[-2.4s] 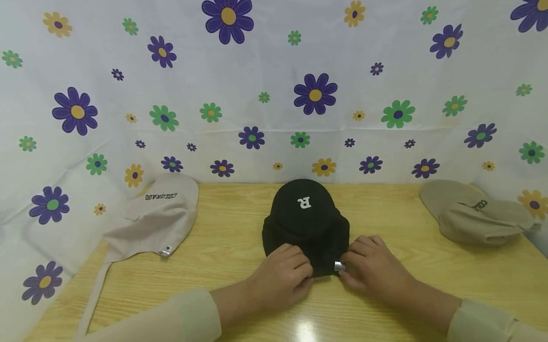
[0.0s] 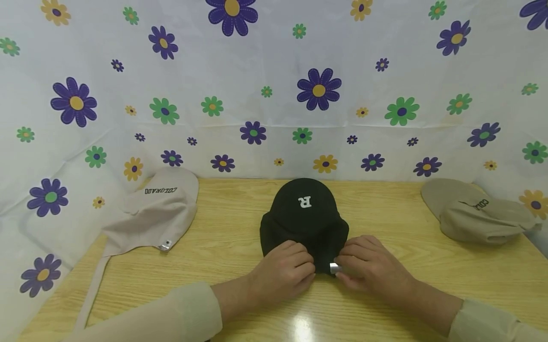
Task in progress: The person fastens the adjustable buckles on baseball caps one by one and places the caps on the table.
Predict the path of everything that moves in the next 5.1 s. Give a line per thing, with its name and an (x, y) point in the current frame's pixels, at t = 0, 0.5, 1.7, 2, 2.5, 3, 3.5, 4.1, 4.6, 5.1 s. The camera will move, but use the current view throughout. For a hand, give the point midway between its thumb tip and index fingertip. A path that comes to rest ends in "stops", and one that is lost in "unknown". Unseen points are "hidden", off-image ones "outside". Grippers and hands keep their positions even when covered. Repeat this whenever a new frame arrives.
left hand: (301, 264) (303, 265) (305, 266) (306, 266) (307, 266) (311, 266) (307, 264) (309, 263) (313, 265) (315, 263)
right hand: (324, 262) (323, 263) (320, 265) (320, 265) (320, 265) (322, 264) (319, 265) (322, 264) (321, 266) (314, 267)

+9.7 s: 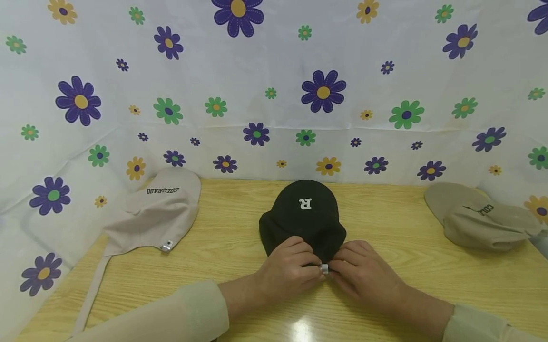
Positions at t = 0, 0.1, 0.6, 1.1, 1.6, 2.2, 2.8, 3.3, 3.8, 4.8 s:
right hand: (315, 265) (316, 266) (318, 265) (321, 263) (317, 263) (316, 263) (320, 265) (321, 266) (324, 265) (326, 264)

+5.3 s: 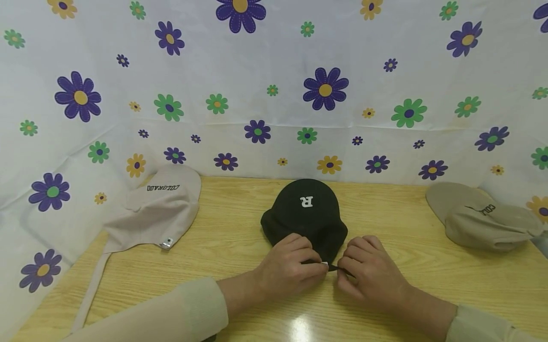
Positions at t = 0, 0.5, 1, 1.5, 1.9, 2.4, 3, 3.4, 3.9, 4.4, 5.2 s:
right hand: (329, 262) (331, 262) (330, 260) (321, 261) (318, 263) (318, 263) (321, 263) (321, 263) (324, 262) (327, 263) (329, 260)

